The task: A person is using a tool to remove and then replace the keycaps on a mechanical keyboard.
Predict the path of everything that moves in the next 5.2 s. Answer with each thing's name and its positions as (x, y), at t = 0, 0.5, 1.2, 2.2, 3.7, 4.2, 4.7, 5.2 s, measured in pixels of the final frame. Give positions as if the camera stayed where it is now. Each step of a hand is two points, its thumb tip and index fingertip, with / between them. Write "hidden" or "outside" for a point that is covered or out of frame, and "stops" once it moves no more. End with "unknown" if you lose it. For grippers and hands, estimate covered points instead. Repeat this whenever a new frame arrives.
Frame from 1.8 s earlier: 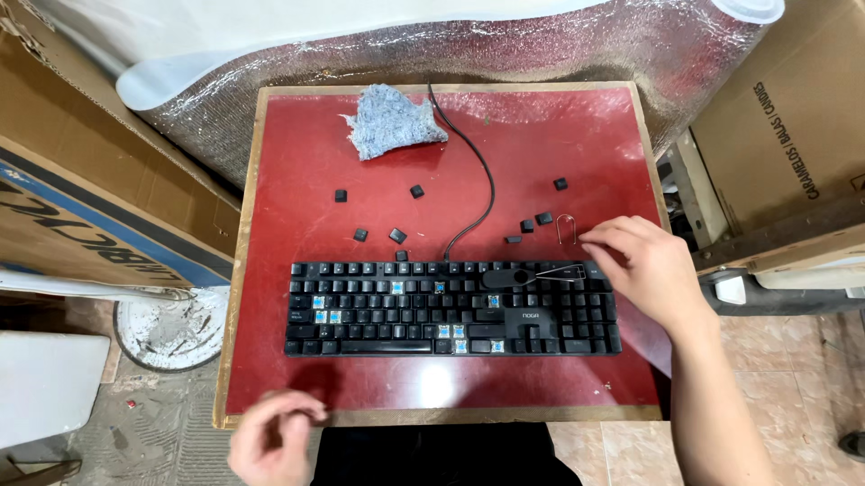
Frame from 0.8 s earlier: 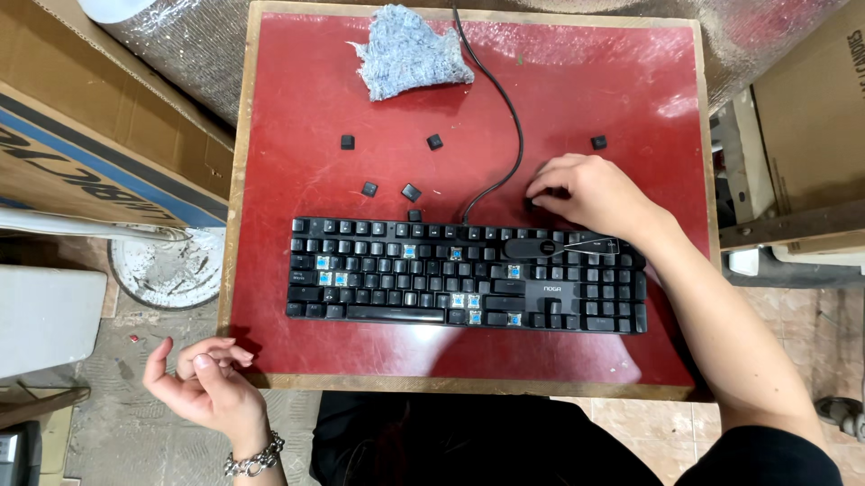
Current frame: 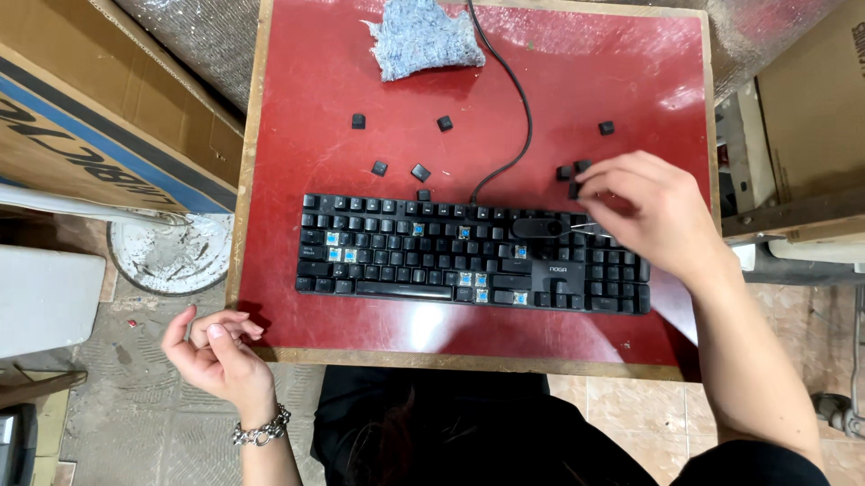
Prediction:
black-handled wire keycap puller: (551, 228) (551, 228) (551, 228) (551, 228) (619, 205) (603, 212) (531, 138) (536, 130)
black keycap: (576, 190) (511, 288) (522, 252) stops
left hand: (209, 323)/(195, 312) (217, 323)/(204, 316) (218, 323)/(205, 315) (218, 320)/(206, 313) (551, 352)/(520, 286) (390, 340)/(384, 334) (286, 316)/(306, 345) (285, 322)/(303, 351)
right hand: (584, 197)/(585, 198) (510, 298)/(507, 294) (525, 261)/(521, 253) (548, 264)/(522, 249) (619, 216)/(654, 232) (601, 220)/(625, 229) (537, 148)/(550, 149) (539, 178)/(544, 170)

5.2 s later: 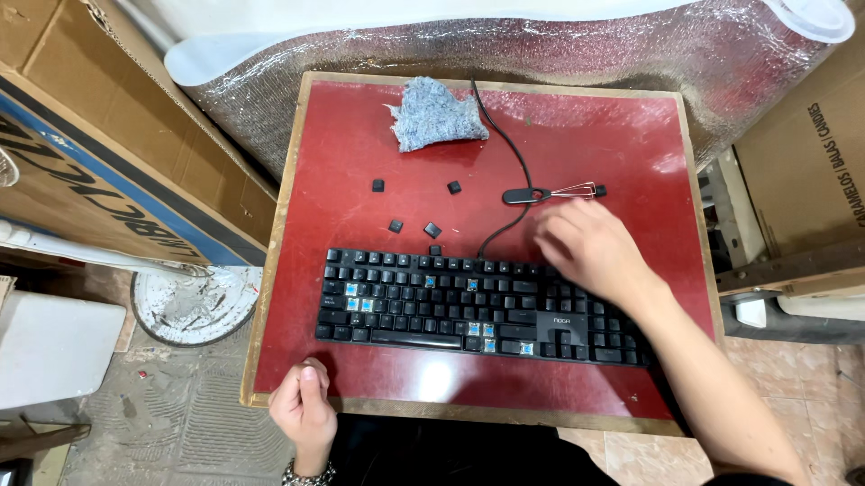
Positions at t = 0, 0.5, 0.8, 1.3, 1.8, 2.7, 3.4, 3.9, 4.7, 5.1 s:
black keycap: (435, 250) (435, 250) (435, 250) (435, 250) (438, 248) (430, 210) stops
black keycap: (599, 190) (599, 190) (599, 190) (599, 190) (599, 190) (599, 190) (599, 190) hidden hidden (423, 229)
left hand: (306, 368)/(320, 399) (343, 302)/(325, 269) (347, 295)/(328, 265) (412, 226)/(411, 229) (430, 255)/(436, 246) (564, 228)/(569, 240) (456, 209)/(459, 217) (590, 201)/(609, 176) (480, 194)/(472, 183) (419, 237)/(411, 229)
right hand: (540, 237)/(545, 231) (526, 322)/(538, 263) (527, 314)/(541, 267) (558, 304)/(565, 310) (569, 340)/(583, 345) (559, 343)/(576, 346) (554, 348)/(574, 353) (559, 348)/(580, 355) (555, 347)/(575, 352) (547, 343)/(564, 347)

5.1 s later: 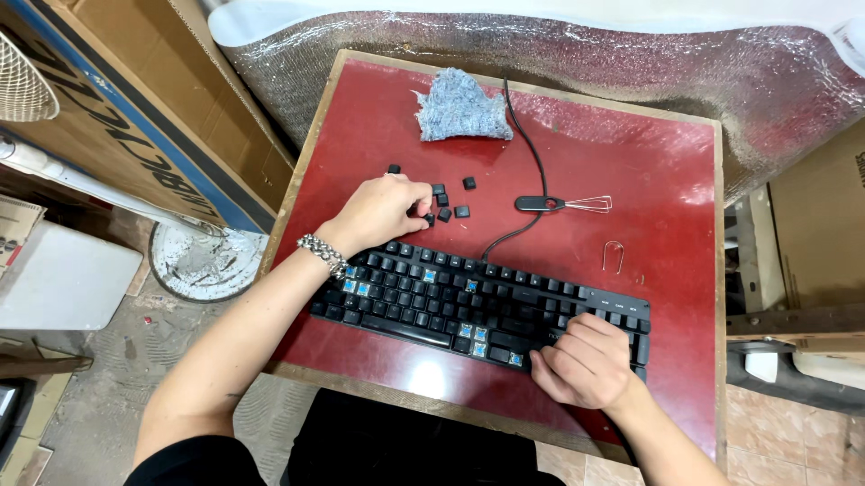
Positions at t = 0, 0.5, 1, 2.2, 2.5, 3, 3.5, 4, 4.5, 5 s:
black keycap: (393, 170) (393, 172) (403, 200) stops
left hand: (424, 226)/(417, 216) (374, 175)/(398, 164) (358, 182)/(372, 157) (329, 168)/(316, 186) (322, 167)/(317, 184) (333, 170)/(324, 189) (340, 175)/(332, 189) (318, 165)/(316, 177) stops
right hand: (531, 351)/(548, 358) (528, 348)/(546, 358) (528, 339)/(544, 346) (550, 321)/(565, 336) (548, 322)/(563, 337) (549, 320)/(562, 335) (549, 321)/(561, 334) (462, 241)/(467, 232) (411, 206)/(412, 204) (414, 202)/(414, 198)

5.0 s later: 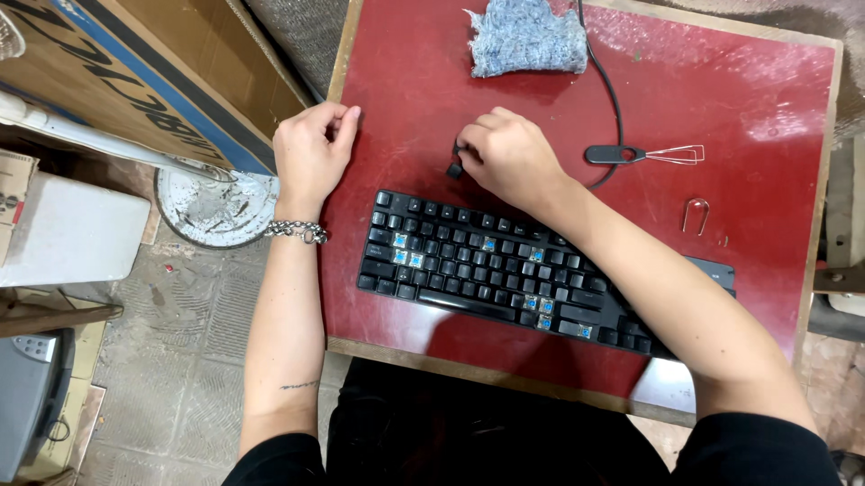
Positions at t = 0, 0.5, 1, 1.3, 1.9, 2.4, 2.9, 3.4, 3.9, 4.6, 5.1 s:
black keycap: (459, 149) (555, 293) (551, 308) stops
black keycap: (454, 170) (454, 170) (454, 170) (454, 170) (454, 170) (454, 170) (454, 170) (454, 170) (454, 165) (405, 239) (403, 239)
left hand: (353, 109)/(351, 125) (354, 109)/(349, 129) (353, 110)/(353, 131) (353, 110)/(353, 131) (357, 110)/(356, 133) (357, 115)/(358, 133) (361, 118)/(361, 132) (449, 169)/(453, 155) (455, 171)/(449, 161) (391, 239)/(394, 247) (393, 246)/(398, 245)
right hand: (467, 152)/(468, 148) (553, 305)/(556, 295) (553, 317)/(549, 315) (549, 313)/(557, 316) (552, 321)/(555, 314) (556, 322)/(558, 322) (617, 315)/(615, 315) (620, 315)/(619, 317) (624, 320)/(625, 324) stops

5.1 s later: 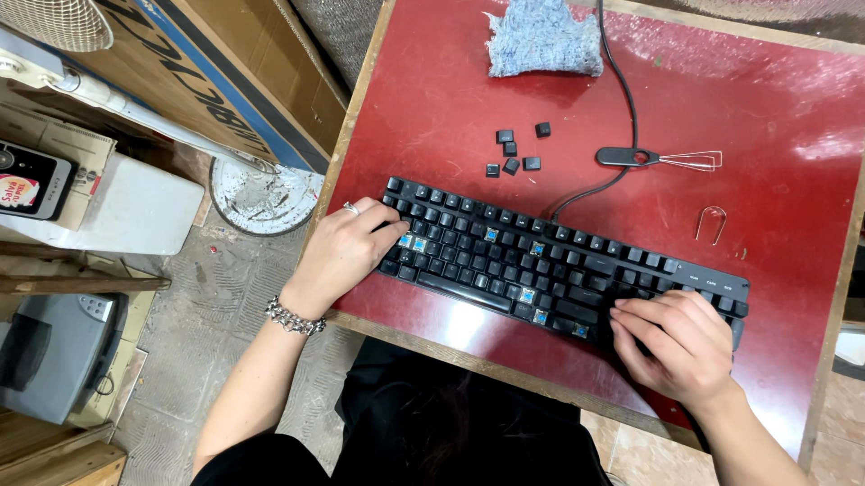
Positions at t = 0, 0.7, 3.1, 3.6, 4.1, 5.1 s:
black keycap: (504, 135) (504, 135) (504, 135) (504, 135) (504, 135) (481, 137)

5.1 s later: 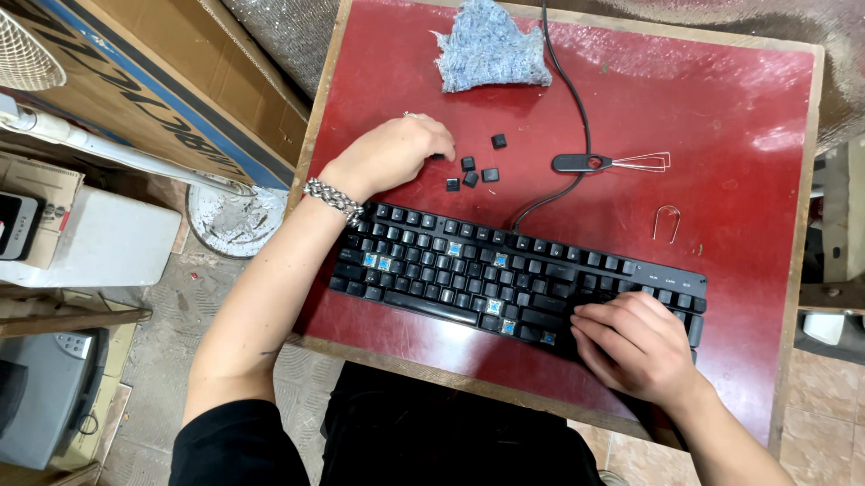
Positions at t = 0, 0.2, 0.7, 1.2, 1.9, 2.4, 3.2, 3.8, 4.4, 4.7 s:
black keycap: (441, 151) (435, 156) (426, 157) (367, 260) (367, 263) (370, 263) (368, 262) (369, 263) (495, 330) (511, 326)
left hand: (416, 151)/(447, 161) (424, 155)/(433, 165) (414, 160)/(427, 159) (363, 264)/(361, 266) (359, 277)/(364, 266) (359, 276)/(362, 276) (349, 280)/(366, 265) (364, 268)/(362, 269) (482, 333)/(479, 331) (503, 330)/(501, 328)

